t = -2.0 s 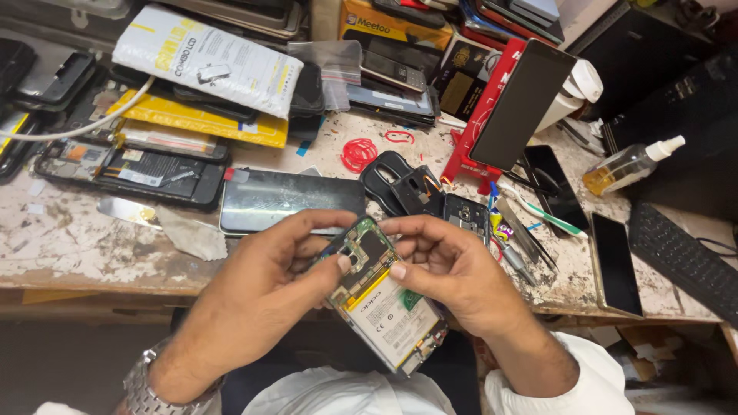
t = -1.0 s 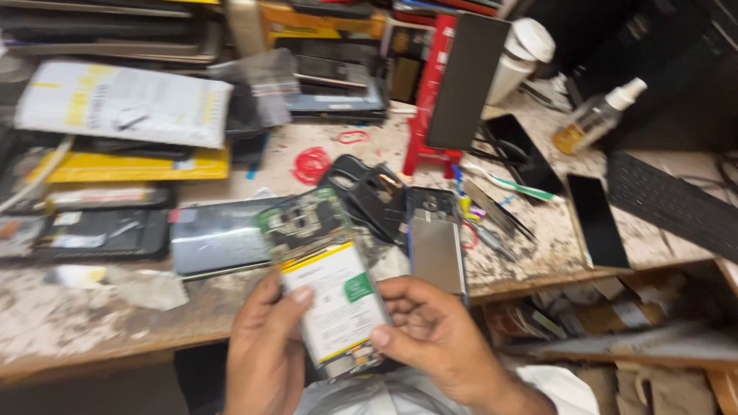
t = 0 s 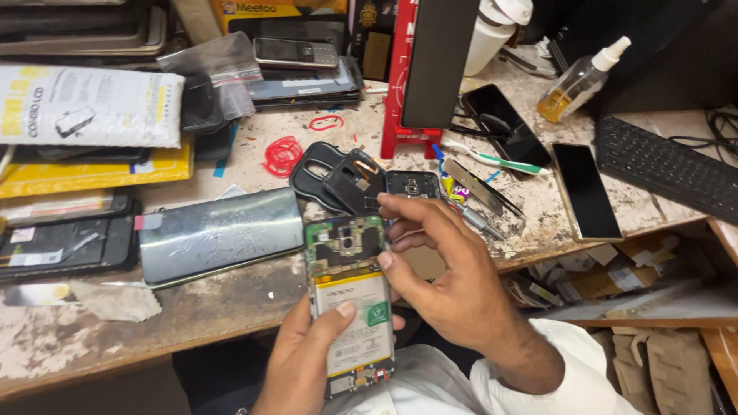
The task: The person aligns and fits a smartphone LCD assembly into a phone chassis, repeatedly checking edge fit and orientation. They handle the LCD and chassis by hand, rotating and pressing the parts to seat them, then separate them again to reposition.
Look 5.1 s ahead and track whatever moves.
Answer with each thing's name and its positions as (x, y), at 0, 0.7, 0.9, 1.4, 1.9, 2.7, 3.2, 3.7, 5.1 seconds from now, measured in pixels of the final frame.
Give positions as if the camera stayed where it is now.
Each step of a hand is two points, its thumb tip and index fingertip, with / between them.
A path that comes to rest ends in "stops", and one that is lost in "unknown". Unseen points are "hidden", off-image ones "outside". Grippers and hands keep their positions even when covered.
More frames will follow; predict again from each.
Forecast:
LCD assembly with Crown LCD film and Oppo battery: (349, 305) (348, 310) (353, 311) (352, 313) (319, 301) (372, 279) (398, 265) (394, 276) (419, 257)
left hand: (345, 307)/(367, 276) (347, 313)/(365, 285) (351, 313)/(368, 289) (352, 312)/(370, 294) (285, 289)/(341, 265) (315, 257)/(396, 249) (320, 246)/(425, 242) (342, 248)/(418, 246) (360, 240)/(427, 234)
right hand: (389, 261)/(388, 204) (366, 272)/(362, 221) (356, 270)/(367, 222) (340, 277)/(368, 221) (461, 253)/(477, 219) (452, 304)/(446, 281) (483, 295)/(481, 276) (454, 313)/(459, 286) (426, 327)/(457, 221)

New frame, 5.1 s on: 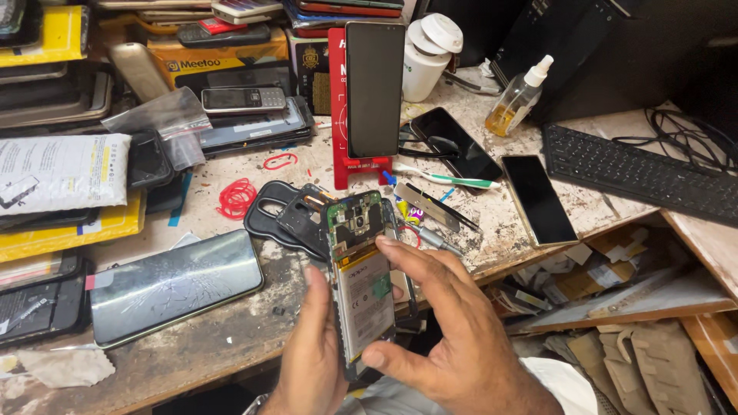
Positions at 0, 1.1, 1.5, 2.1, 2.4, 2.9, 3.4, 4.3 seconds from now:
LCD assembly with Crown LCD film and Oppo battery: (362, 284) (419, 249) (417, 250) (412, 243) (415, 239) (426, 232) (422, 237) (425, 229)
blue phone chassis: (400, 263) (374, 259) (373, 259) (375, 255) (384, 246) (406, 239) (407, 247) (413, 238)
left hand: (305, 273)/(376, 258) (346, 277)/(331, 259) (355, 281)/(334, 252) (354, 284)/(329, 242) (354, 283)/(329, 235) (357, 295)/(336, 240) (359, 289)/(352, 250) (369, 274)/(352, 225)
right hand: (364, 356)/(391, 245) (440, 255)/(437, 212) (438, 258)/(436, 218) (433, 253)/(436, 212) (434, 250)/(439, 208) (446, 244)/(449, 197) (441, 247)/(441, 196) (443, 237)/(443, 191)

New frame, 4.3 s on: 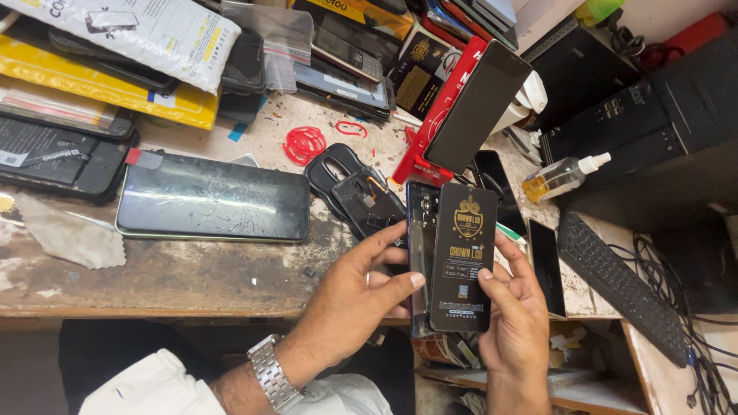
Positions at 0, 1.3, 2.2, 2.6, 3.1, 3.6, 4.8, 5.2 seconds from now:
LCD assembly with Crown LCD film and Oppo battery: (464, 258) (455, 258) (440, 262) (436, 262) (437, 260) (438, 260) (434, 264) (434, 272)
blue phone chassis: (422, 259) (414, 265) (406, 264) (404, 264) (403, 262) (403, 261) (402, 264) (404, 271)
left hand: (416, 280)/(406, 226) (412, 282)/(406, 240) (407, 280)/(403, 237) (406, 281)/(400, 239) (405, 281)/(399, 239) (404, 279)/(400, 237) (405, 273)/(401, 241) (409, 276)/(405, 245)
right hand: (483, 273)/(492, 231) (475, 268)/(488, 220) (463, 271)/(474, 223) (456, 275)/(473, 229) (458, 274)/(475, 227) (458, 274)/(475, 226) (447, 276)/(470, 232) (464, 267)/(464, 237)

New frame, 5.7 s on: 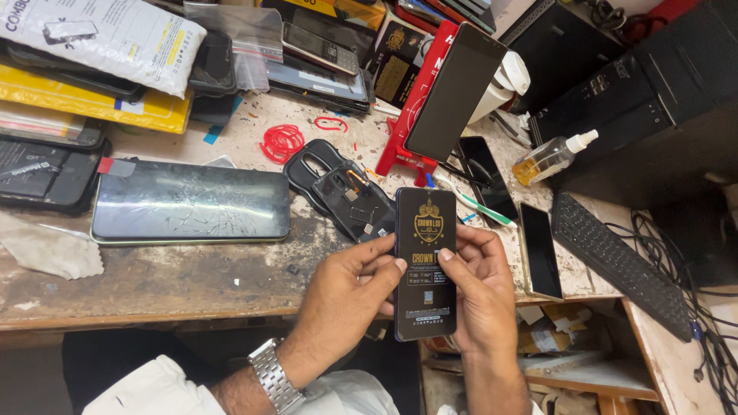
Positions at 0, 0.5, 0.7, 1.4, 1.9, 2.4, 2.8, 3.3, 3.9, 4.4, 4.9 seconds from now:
LCD assembly with Crown LCD film and Oppo battery: (426, 264) (426, 270) (425, 273) (427, 277) (424, 278) (425, 286) (424, 274) (422, 275) (419, 283) (420, 283) (417, 256)
blue phone chassis: (397, 264) (396, 268) (395, 270) (399, 272) (397, 272) (401, 273) (397, 259) (396, 260) (398, 258) (402, 259) (389, 246)
left hand: (402, 266)/(402, 240) (402, 267)/(403, 251) (402, 268)/(406, 256) (405, 271)/(414, 259) (404, 269)/(413, 257) (406, 277)/(407, 263) (403, 270)/(401, 241) (402, 273)/(403, 244) (402, 267)/(402, 273) (404, 268)/(402, 269) (394, 259)/(395, 250)
right hand: (445, 252)/(457, 228) (456, 253)/(466, 239) (456, 254)/(467, 240) (424, 200)/(418, 205) (419, 204)/(415, 207) (417, 234)/(419, 228) (437, 214)/(437, 209) (435, 217)/(435, 211) (428, 236)/(424, 222) (424, 252)/(420, 241) (447, 219)/(446, 178)

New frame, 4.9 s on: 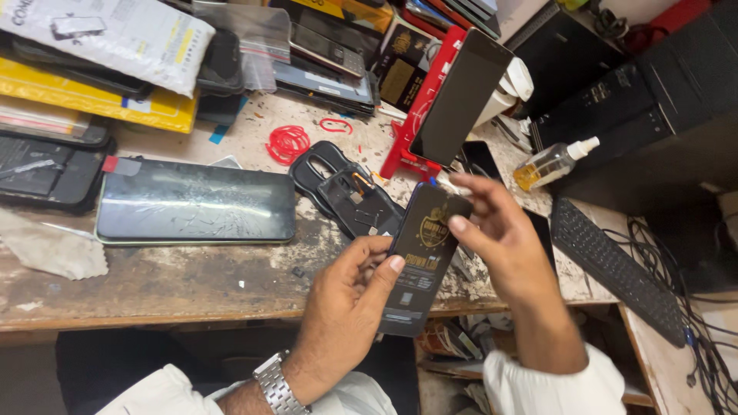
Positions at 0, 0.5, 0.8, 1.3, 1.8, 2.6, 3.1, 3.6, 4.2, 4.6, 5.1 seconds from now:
LCD assembly with Crown LCD film and Oppo battery: (421, 261) (403, 258) (383, 256) (379, 251) (391, 250) (410, 274) (425, 263) (418, 272) (412, 276) (410, 277) (405, 280)
blue phone chassis: (393, 250) (403, 258) (383, 256) (406, 254) (391, 250) (407, 267) (426, 259) (419, 270) (412, 274) (411, 275) (406, 278)
left hand: (399, 264)/(400, 254) (403, 262)/(389, 231) (419, 278)/(377, 211) (408, 273)/(367, 211) (409, 294)/(368, 202) (395, 295)/(397, 272) (396, 290)/(407, 259) (394, 294)/(408, 263) (394, 294)/(404, 266) (393, 297)/(403, 267) (388, 302)/(399, 269)
right hand: (451, 224)/(451, 183) (432, 265)/(434, 231) (425, 254)/(418, 225) (415, 275)/(415, 225) (439, 251)/(439, 211) (443, 264)/(440, 234) (444, 264)/(446, 238) (430, 275)/(436, 263) (426, 279)/(428, 269) (426, 284)/(426, 273) (423, 290)/(419, 278)

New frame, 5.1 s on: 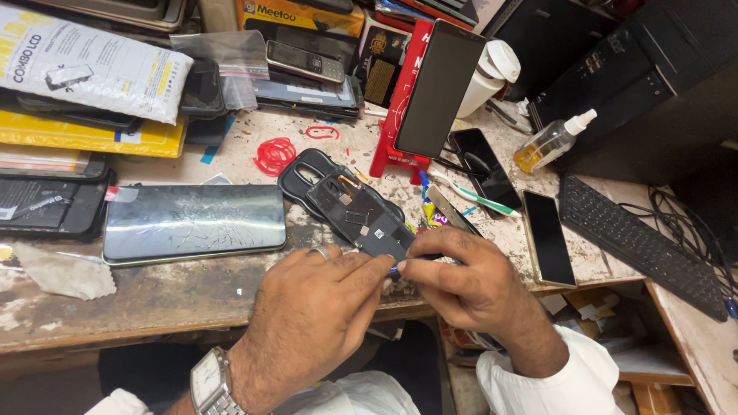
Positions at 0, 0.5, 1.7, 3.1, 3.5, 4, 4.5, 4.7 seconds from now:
LCD assembly with Crown LCD film and Oppo battery: (393, 272) (400, 264) (389, 253) (330, 205) (304, 192) (312, 204) (307, 205) (305, 203)
blue phone chassis: (393, 270) (400, 261) (388, 245) (330, 205) (318, 185) (319, 193) (311, 196) (309, 193)
left hand: (377, 294)/(384, 262) (380, 285)/(385, 258) (362, 268)/(369, 243) (315, 219)/(306, 192) (284, 203)/(276, 168) (290, 211)/(288, 173) (279, 206)/(277, 167) (279, 207)/(278, 168)
right hand: (415, 280)/(406, 269) (417, 268)/(416, 251) (427, 245)/(428, 217) (367, 222)/(385, 173) (353, 244)/(366, 223) (358, 252)/(384, 218) (370, 255)/(384, 242) (367, 253)/(390, 224)

